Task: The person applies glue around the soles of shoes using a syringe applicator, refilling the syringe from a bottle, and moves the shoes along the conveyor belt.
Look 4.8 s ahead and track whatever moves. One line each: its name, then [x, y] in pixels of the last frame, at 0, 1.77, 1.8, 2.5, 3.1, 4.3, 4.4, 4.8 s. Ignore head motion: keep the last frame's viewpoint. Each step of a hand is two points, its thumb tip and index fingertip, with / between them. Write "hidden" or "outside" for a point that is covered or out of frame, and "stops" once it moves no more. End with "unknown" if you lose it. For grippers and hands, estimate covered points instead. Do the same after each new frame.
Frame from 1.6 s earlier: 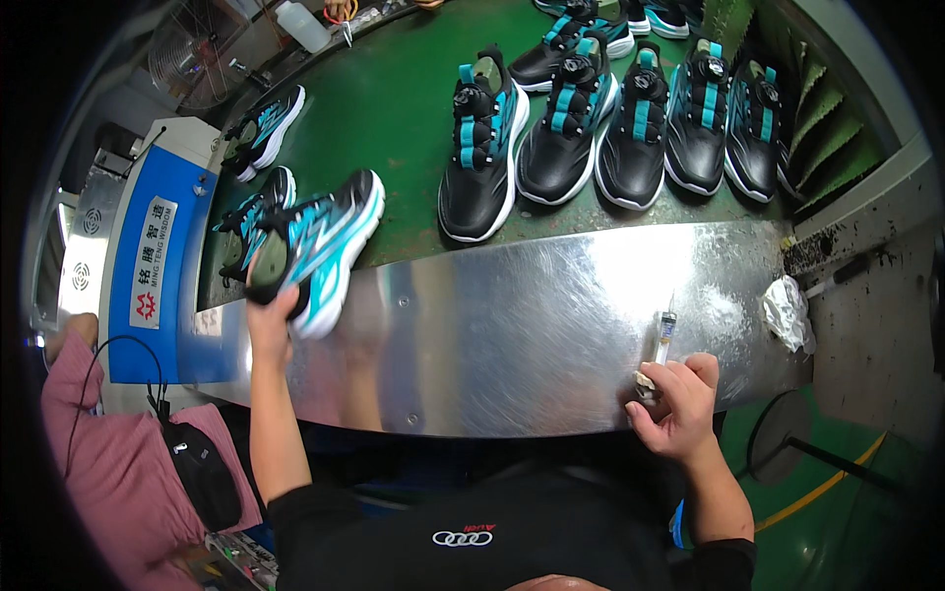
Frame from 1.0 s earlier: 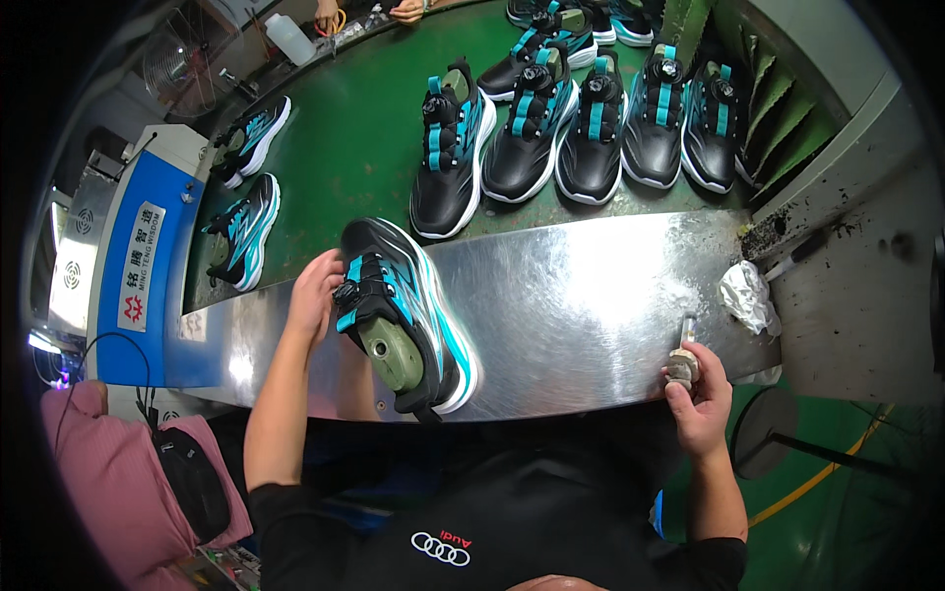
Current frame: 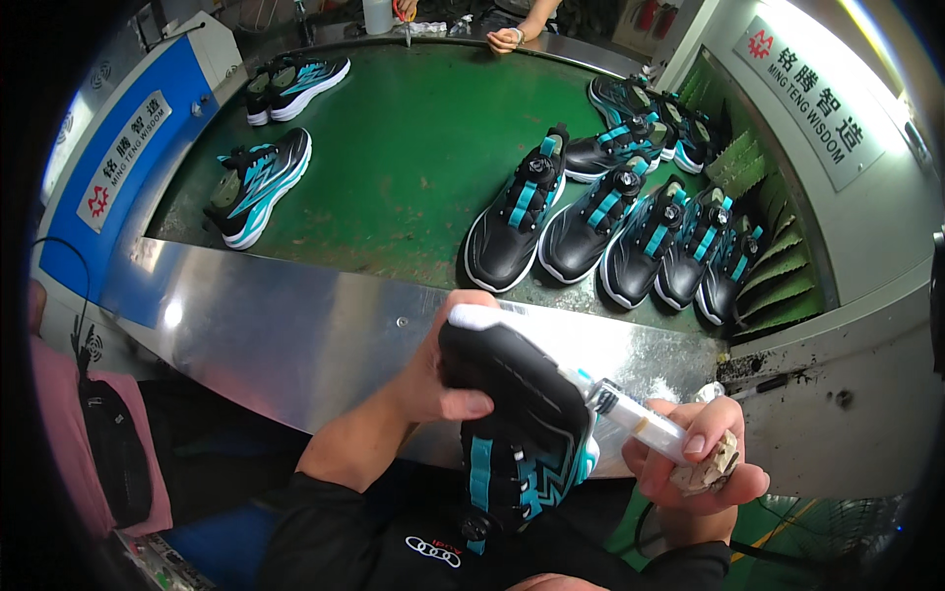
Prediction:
glue syringe: [650, 426] [601, 457] [600, 462] [595, 495] [572, 471] [613, 562] [626, 566] [655, 566]
black and teal sneaker: [517, 421] [494, 377] [490, 378] [479, 377] [415, 394] [529, 439] [540, 439] [581, 441]
left hand: [487, 415]/[490, 315] [403, 296]/[441, 271] [401, 293]/[437, 272] [425, 258]/[462, 255] [291, 350]/[320, 339] [499, 539]/[537, 513] [520, 534]/[555, 508] [581, 506]/[602, 488]
right hand: [772, 489]/[680, 455] [644, 516]/[616, 488] [643, 519]/[615, 492] [622, 548]/[607, 521] [580, 528]/[575, 498] outside outside outside

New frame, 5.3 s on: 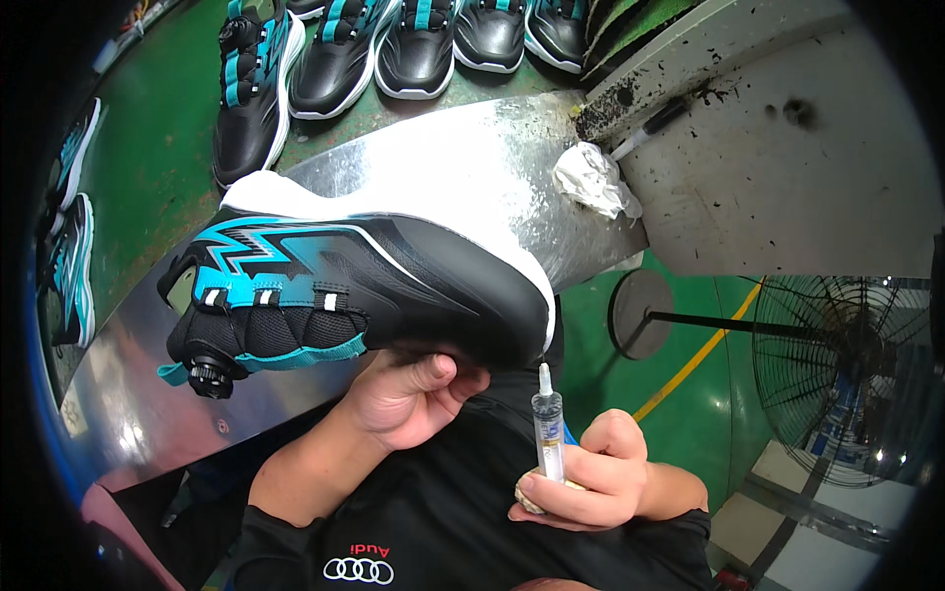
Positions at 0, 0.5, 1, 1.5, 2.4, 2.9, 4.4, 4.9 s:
glue syringe: [548, 436] [535, 425] [513, 308] [457, 237] [473, 230] [464, 229] [451, 235] [192, 376]
black and teal sneaker: [362, 288] [349, 270] [263, 292] [177, 253] [221, 113] stops
black and teal sneaker: [68, 273] [68, 273] [68, 273] [68, 273] [83, 260] [87, 251] [202, 311] [128, 406]
left hand: [437, 365]/[456, 326] [428, 348]/[479, 313] [260, 425]/[293, 384] [166, 372]/[173, 321] [82, 327]/[74, 330] [86, 270]/[71, 262] [117, 276]/[144, 194] [185, 378]/[147, 259]
right hand: [521, 493]/[528, 484] [518, 470]/[516, 470] [495, 382]/[508, 349] [453, 308]/[447, 265] [465, 297]/[461, 253] [457, 299]/[455, 255] [523, 363]/[478, 256] outside/[204, 466]

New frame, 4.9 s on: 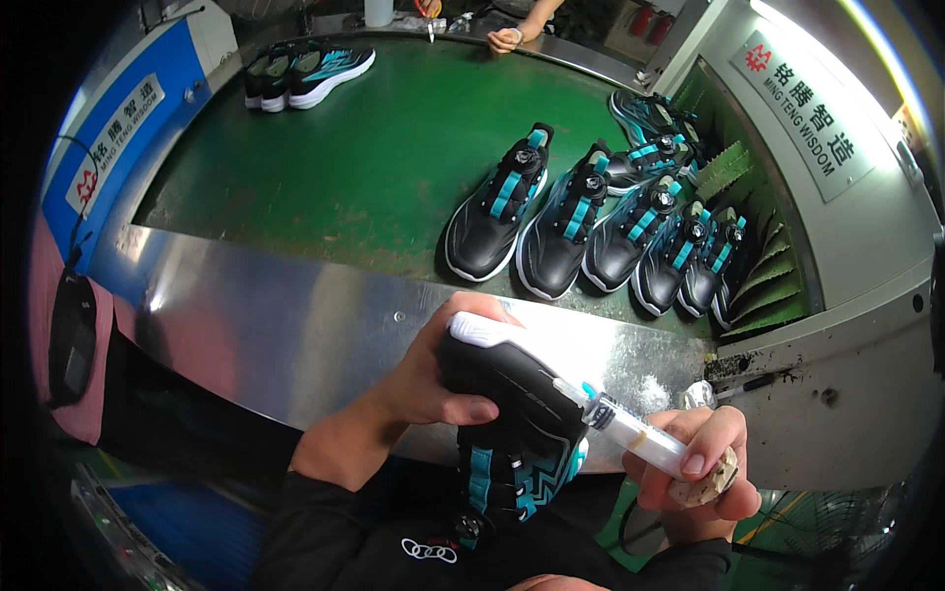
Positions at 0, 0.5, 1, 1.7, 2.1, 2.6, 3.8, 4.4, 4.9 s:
glue syringe: [642, 439] [622, 435] [629, 427] [595, 451] [591, 487] [584, 487] [558, 477] [596, 542] [649, 563]
black and teal sneaker: [517, 421] [486, 430] [522, 389] [519, 364] [497, 369] [474, 380] [475, 422] [538, 431] [582, 439]
left hand: [490, 414]/[496, 312] [498, 440]/[506, 325] [474, 386]/[480, 283] [413, 270]/[466, 253] [411, 245]/[453, 247] [406, 239]/[441, 233] [374, 524]/[383, 462] [467, 539]/[509, 509] [558, 511]/[582, 494]
right hand: [752, 516]/[680, 470] [743, 505]/[659, 460] [704, 501]/[648, 459] [640, 501]/[609, 475] [634, 537]/[609, 513] [613, 536]/[597, 513] [564, 535]/[561, 507] outside/[607, 569] outside

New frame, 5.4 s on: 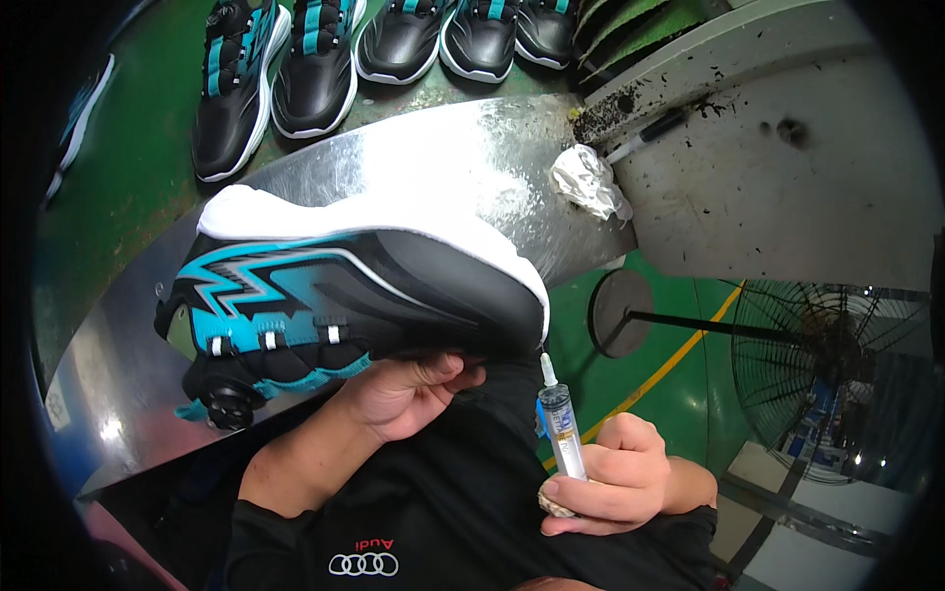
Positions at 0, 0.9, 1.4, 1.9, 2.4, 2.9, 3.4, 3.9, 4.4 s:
glue syringe: [561, 436] [559, 337] [434, 235] [439, 231] [433, 232] [426, 234] [472, 244] [499, 261] [410, 231]
black and teal sneaker: [354, 295] [301, 329] [164, 278] [192, 102] stops
black and teal sneaker: hidden [89, 211] [89, 211] [89, 211] [85, 199] [82, 249] [158, 328] [159, 327] [241, 309]
left hand: [442, 367]/[459, 333] [381, 444]/[400, 376] [181, 417]/[185, 346] [173, 171]/[176, 186] [79, 254]/[63, 247] [65, 307]/[58, 296] [146, 439]/[109, 378] [91, 253]/[102, 236] [138, 296]/[143, 189]
right hand: [543, 517]/[551, 490] [525, 416]/[539, 376] [429, 306]/[428, 266] [428, 316]/[426, 272] [423, 314]/[418, 263] [420, 318]/[418, 267] [448, 310]/[456, 266] [484, 320]/[490, 273] [488, 353]/[444, 245]

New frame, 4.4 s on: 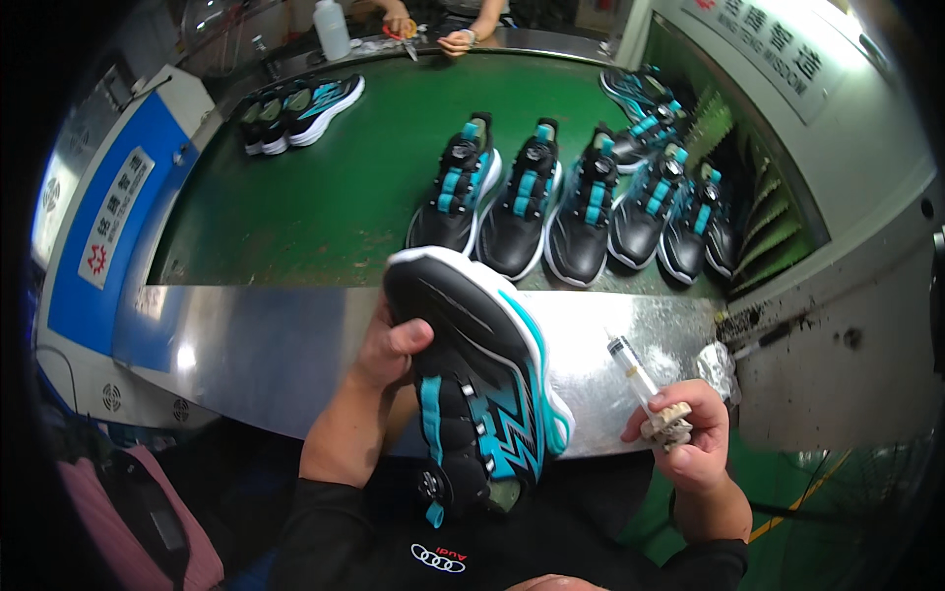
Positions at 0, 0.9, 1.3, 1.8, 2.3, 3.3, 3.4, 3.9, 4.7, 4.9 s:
glue syringe: [639, 381] [547, 390] [562, 387] [580, 397] [578, 442] [580, 468] [574, 465] [552, 454] [591, 520] [629, 542]
black and teal sneaker: [475, 381] [472, 412] [468, 398] [461, 369] [463, 365] [462, 379] [441, 391] [406, 417] [490, 420] [520, 420]
left hand: [424, 333]/[438, 258] [446, 428]/[446, 303] [436, 386]/[437, 288] [409, 328]/[428, 260] [373, 281]/[423, 260] [380, 271]/[419, 266] [348, 297]/[384, 296] [295, 447]/[313, 422] [461, 531]/[509, 495] [511, 512]/[552, 483]
right hand: [659, 452]/[652, 393] [703, 468]/[590, 418] [678, 462]/[595, 418] [648, 460]/[604, 426] [623, 498]/[595, 472] [606, 524]/[594, 497] [596, 518]/[586, 492] [563, 512]/[558, 483] [602, 575]/[599, 547] outside/[638, 573]

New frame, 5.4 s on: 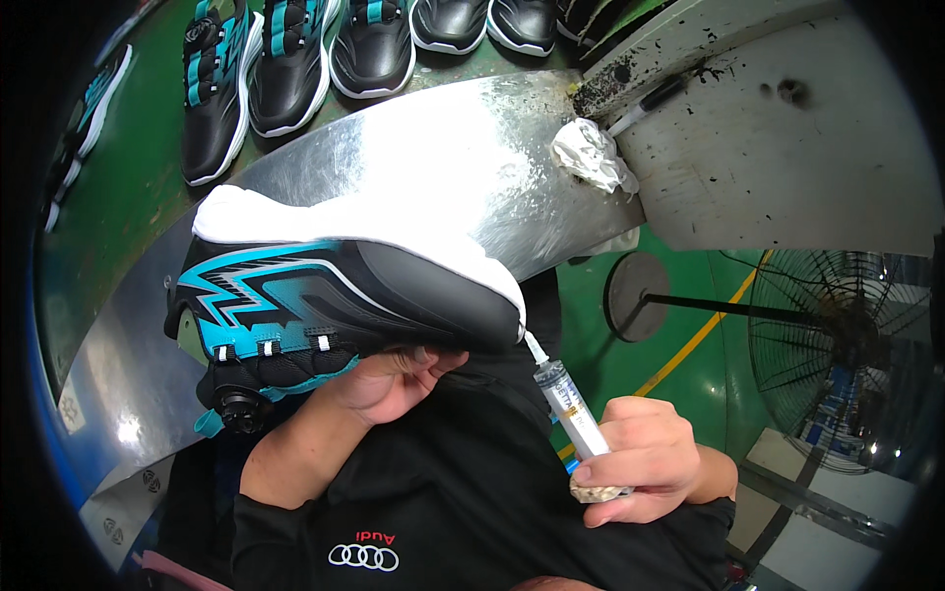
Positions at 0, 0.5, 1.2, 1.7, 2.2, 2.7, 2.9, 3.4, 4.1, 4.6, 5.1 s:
glue syringe: [573, 417] [536, 402] [588, 394] [442, 206] [429, 218] [486, 220] [473, 251] [419, 308] [415, 228] [476, 174] [444, 190]
black and teal sneaker: [347, 303] [327, 262] [308, 268] [203, 348] [154, 129] [172, 109] stops
left hand: [416, 365]/[433, 323] [396, 325]/[449, 278] [414, 342]/[448, 304] [240, 469]/[238, 394] [144, 192]/[155, 184] [99, 252]/[102, 232] [201, 258]/[202, 251] [378, 244]/[416, 252] [355, 157]/[378, 161] [286, 187]/[278, 135] unknown
right hand: [577, 518]/[574, 476] [512, 457]/[519, 447] [536, 464]/[559, 455] [436, 284]/[431, 245] [424, 294]/[420, 249] [471, 281]/[476, 235] [474, 304]/[460, 259] [456, 357]/[438, 343] [417, 295]/[428, 280] [483, 210]/[479, 152] [450, 217]/[442, 183]

